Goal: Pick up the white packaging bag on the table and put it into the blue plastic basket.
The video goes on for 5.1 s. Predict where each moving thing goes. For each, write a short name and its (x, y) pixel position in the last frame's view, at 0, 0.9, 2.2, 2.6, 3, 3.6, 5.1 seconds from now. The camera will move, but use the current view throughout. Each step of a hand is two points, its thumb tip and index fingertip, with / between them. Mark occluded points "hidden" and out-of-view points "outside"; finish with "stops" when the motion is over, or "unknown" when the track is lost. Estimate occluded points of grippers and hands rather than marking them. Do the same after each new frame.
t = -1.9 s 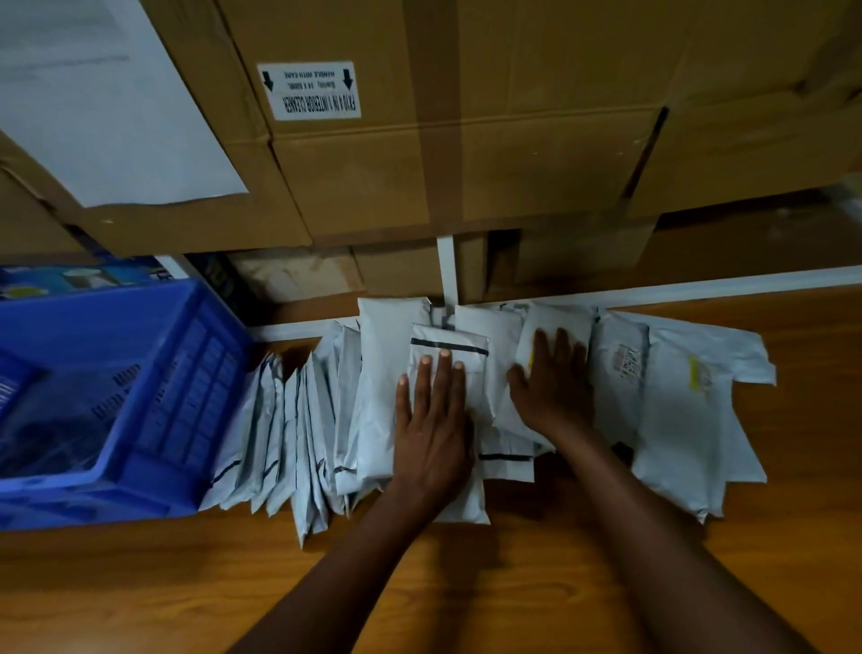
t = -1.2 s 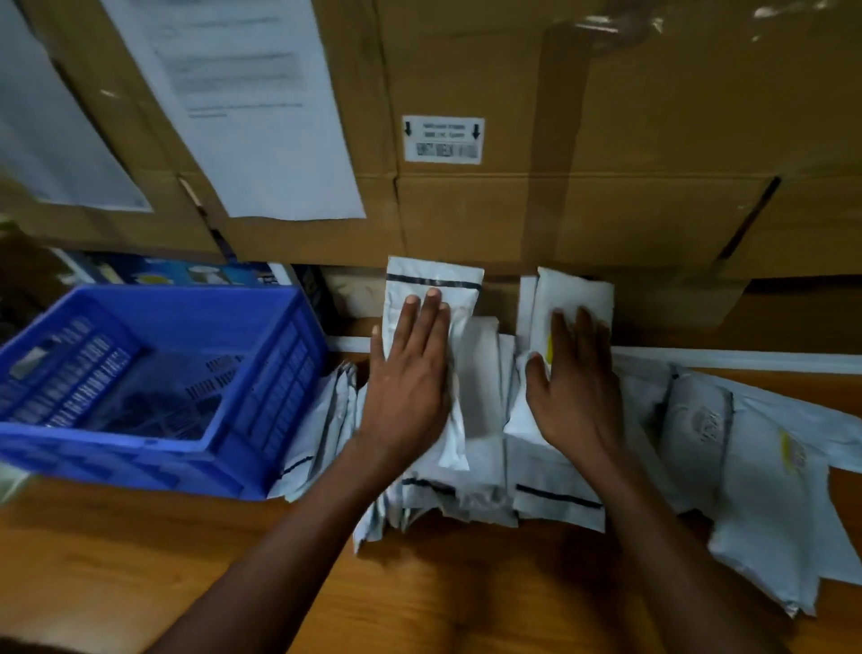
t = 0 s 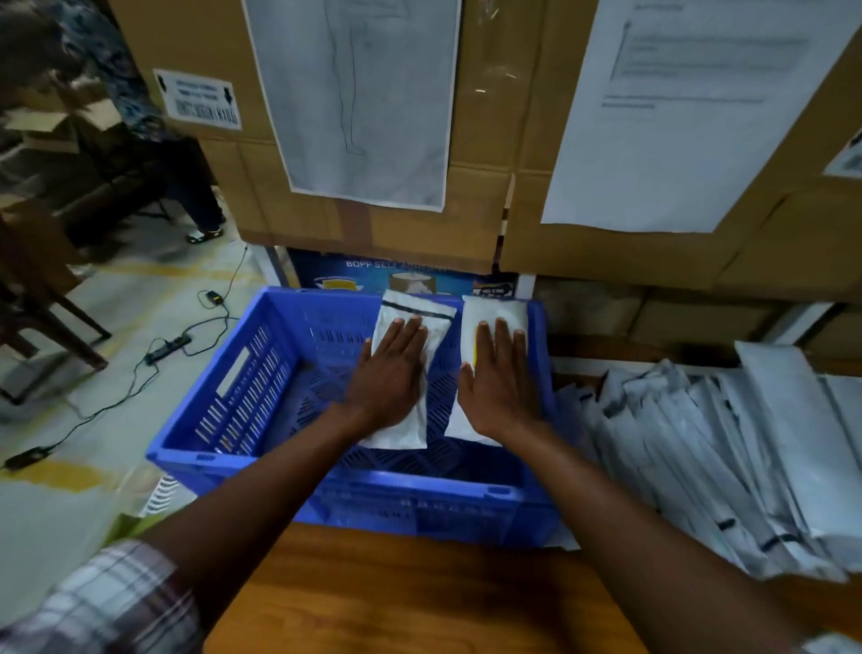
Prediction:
white bag with black stripe: (407, 368) (425, 434) stops
white bag with yellow mark: (488, 367) (487, 432) (481, 436) stops
white packaging bag: (820, 445) (820, 445) (820, 445) (820, 445) (809, 431) (814, 362) (291, 415)
white packaging bag: outside outside outside outside outside outside (363, 422)
left hand: (421, 356)/(420, 326) (448, 434)/(442, 396) outside/(821, 350) outside/(836, 393) (849, 453)/(809, 397) (805, 390)/(816, 321) (305, 425)/(320, 393)
right hand: (463, 364)/(486, 323) (452, 443)/(480, 401) outside outside outside/(861, 416) outside (350, 413)/(371, 384)

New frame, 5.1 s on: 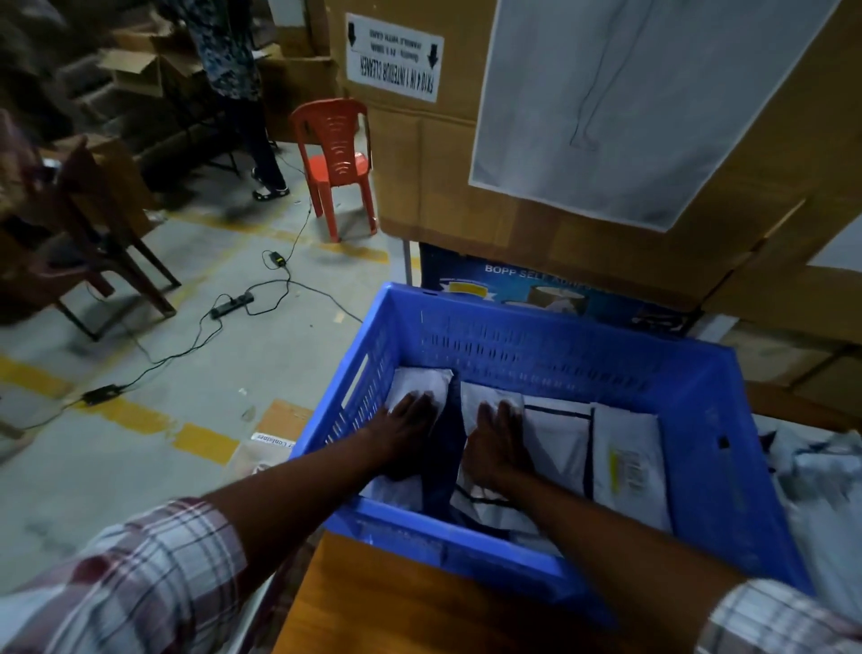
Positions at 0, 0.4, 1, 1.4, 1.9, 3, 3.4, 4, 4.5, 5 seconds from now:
white packaging bag: (408, 434) (403, 435) (651, 487) (651, 487) (651, 487) (651, 487) (651, 487) (651, 487) hidden hidden
white packaging bag: hidden hidden hidden outside outside outside outside (466, 381) (407, 427) (404, 428)
white packaging bag: hidden hidden hidden outside outside outside outside (557, 400) (478, 449) (478, 451)
left hand: (419, 445)/(430, 406) (429, 456)/(427, 410) (538, 393)/(518, 332) outside outside outside outside (478, 388)/(467, 350) (415, 428)/(417, 411) (428, 426)/(422, 374)
right hand: (469, 439)/(489, 406) (452, 453)/(480, 416) (649, 418)/(678, 359) outside outside outside outside (567, 413)/(566, 362) (462, 449)/(480, 409) (460, 448)/(488, 394)

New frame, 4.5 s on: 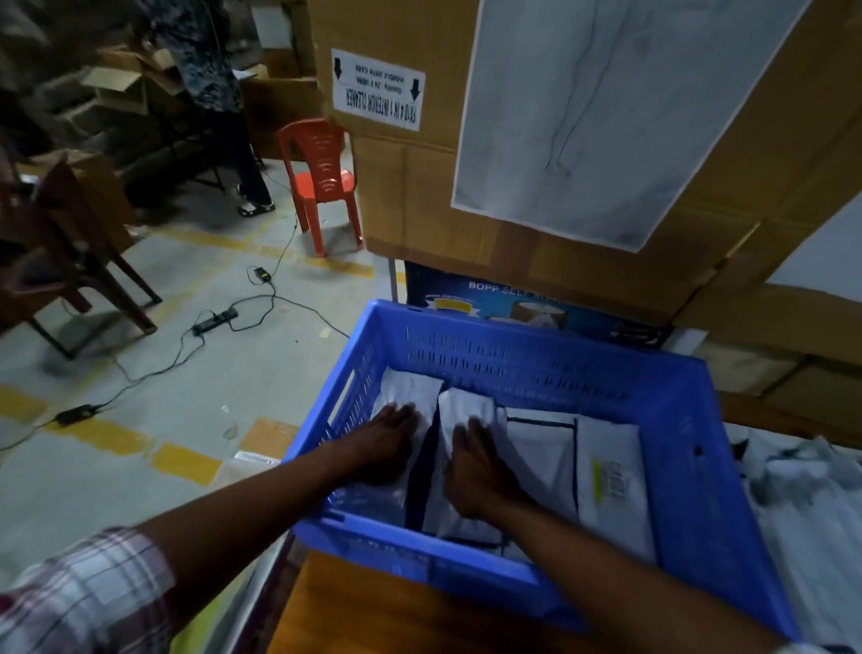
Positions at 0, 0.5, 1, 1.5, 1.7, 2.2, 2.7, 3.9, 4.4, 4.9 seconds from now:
white packaging bag: (393, 442) (391, 443) (436, 485) (436, 485) (436, 485) (436, 485) (436, 485) (436, 485) hidden hidden
white packaging bag: hidden hidden outside outside outside outside outside (440, 404) (389, 447) (404, 438)
white bag with black stripe: hidden hidden outside outside outside outside outside (540, 426) (460, 468) (465, 471)
left hand: (402, 443)/(403, 426) (415, 441)/(408, 388) (721, 448)/(687, 376) outside outside outside outside (464, 393)/(455, 349) (403, 438)/(404, 403) (415, 442)/(408, 390)
right hand: (449, 463)/(466, 423) (446, 462)/(473, 408) (847, 460)/(854, 408) outside outside outside outside (513, 418)/(528, 367) (431, 451)/(453, 417) (461, 446)/(478, 399)

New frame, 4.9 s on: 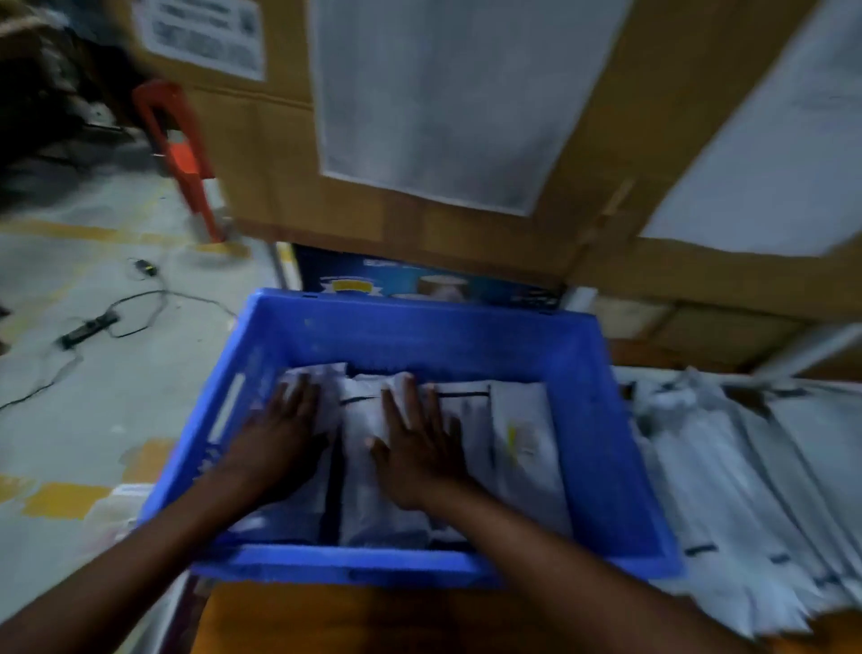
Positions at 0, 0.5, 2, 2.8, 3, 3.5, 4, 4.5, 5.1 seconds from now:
white packaging bag: hidden hidden (810, 465) (356, 382) (298, 419) (296, 446) (280, 436) stops
white packaging bag: hidden outside outside (489, 393) (402, 420) (376, 453) (383, 446) stops
left hand: (323, 441)/(309, 385) (709, 411)/(649, 344) outside/(821, 442) (395, 406)/(365, 343) (303, 450)/(278, 467) (305, 494)/(310, 414) (417, 406)/(391, 346) outside/(840, 411) outside/(853, 504)
right hand: (369, 438)/(384, 384) (773, 400)/(756, 358) outside (490, 394)/(476, 358) (397, 415)/(399, 381) (359, 473)/(368, 426) (519, 417)/(533, 353) outside outside

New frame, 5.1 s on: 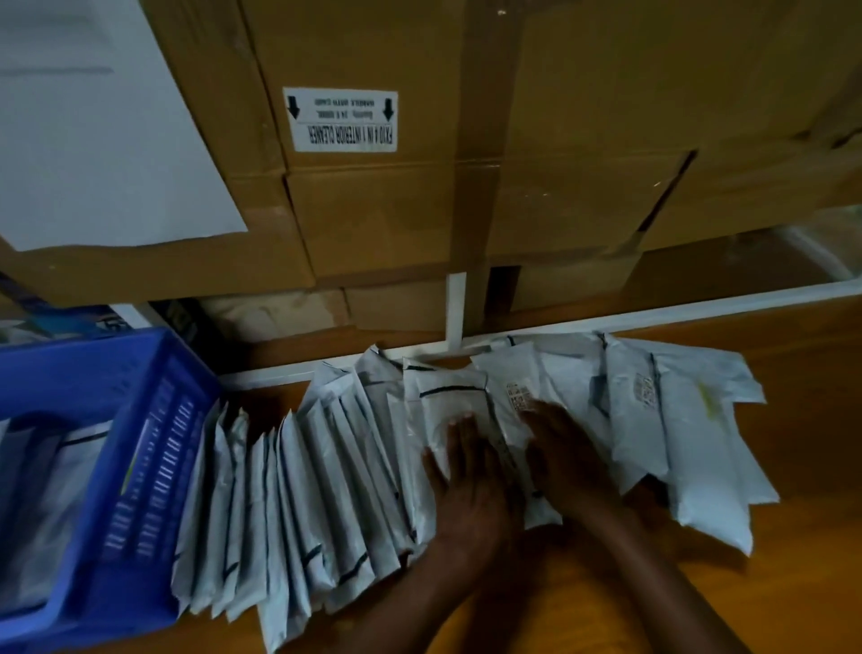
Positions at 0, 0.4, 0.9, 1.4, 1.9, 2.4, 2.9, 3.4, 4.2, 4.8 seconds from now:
white bag with black stripe: (455, 445) (438, 445) (423, 430) (61, 411) outside outside outside outside stops
white bag with printed label: (523, 425) (524, 441) (527, 432) (240, 394) outside outside outside outside stops
white bag with black stripe: hidden hidden hidden hidden hidden hidden hidden (433, 451) (433, 451) (416, 454)
left hand: (511, 497)/(485, 458) (481, 493)/(462, 433) (453, 482)/(443, 406) (75, 450)/(70, 377) outside outside outside outside (493, 478)/(466, 421) (447, 478)/(436, 429)
right hand: (530, 443)/(523, 407) (500, 451)/(510, 405) (508, 445)/(513, 403) (208, 415)/(232, 360) outside outside outside outside (500, 454)/(510, 409) (493, 486)/(495, 443)

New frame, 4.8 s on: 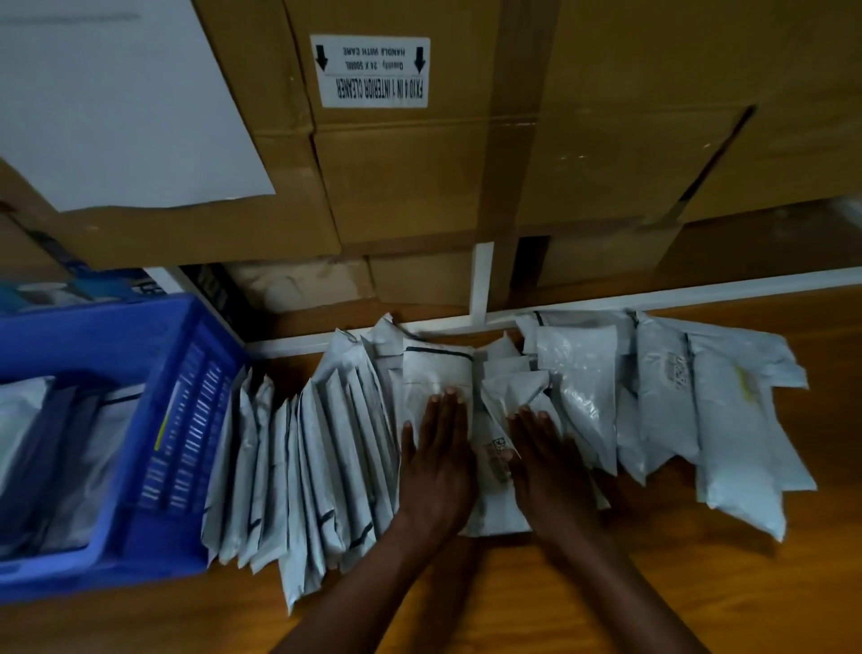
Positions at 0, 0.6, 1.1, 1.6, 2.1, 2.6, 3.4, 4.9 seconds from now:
white bag with black stripe: (438, 425) (423, 391) (124, 332) outside outside outside stops
white packaging bag: (532, 438) (538, 413) (273, 340) outside outside outside stops
white bag with printed label: hidden (493, 459) (493, 459) (493, 459) (493, 459) (493, 459) (493, 459) (525, 437)
left hand: (469, 450)/(459, 401) (437, 434)/(441, 360) (115, 381)/(113, 301) outside outside outside (249, 415)/(247, 343) (470, 431)/(450, 368)
right hand: (515, 460)/(518, 418) (525, 420)/(526, 389) (250, 364)/(278, 332) outside outside outside (331, 416)/(370, 361) (503, 455)/(519, 411)

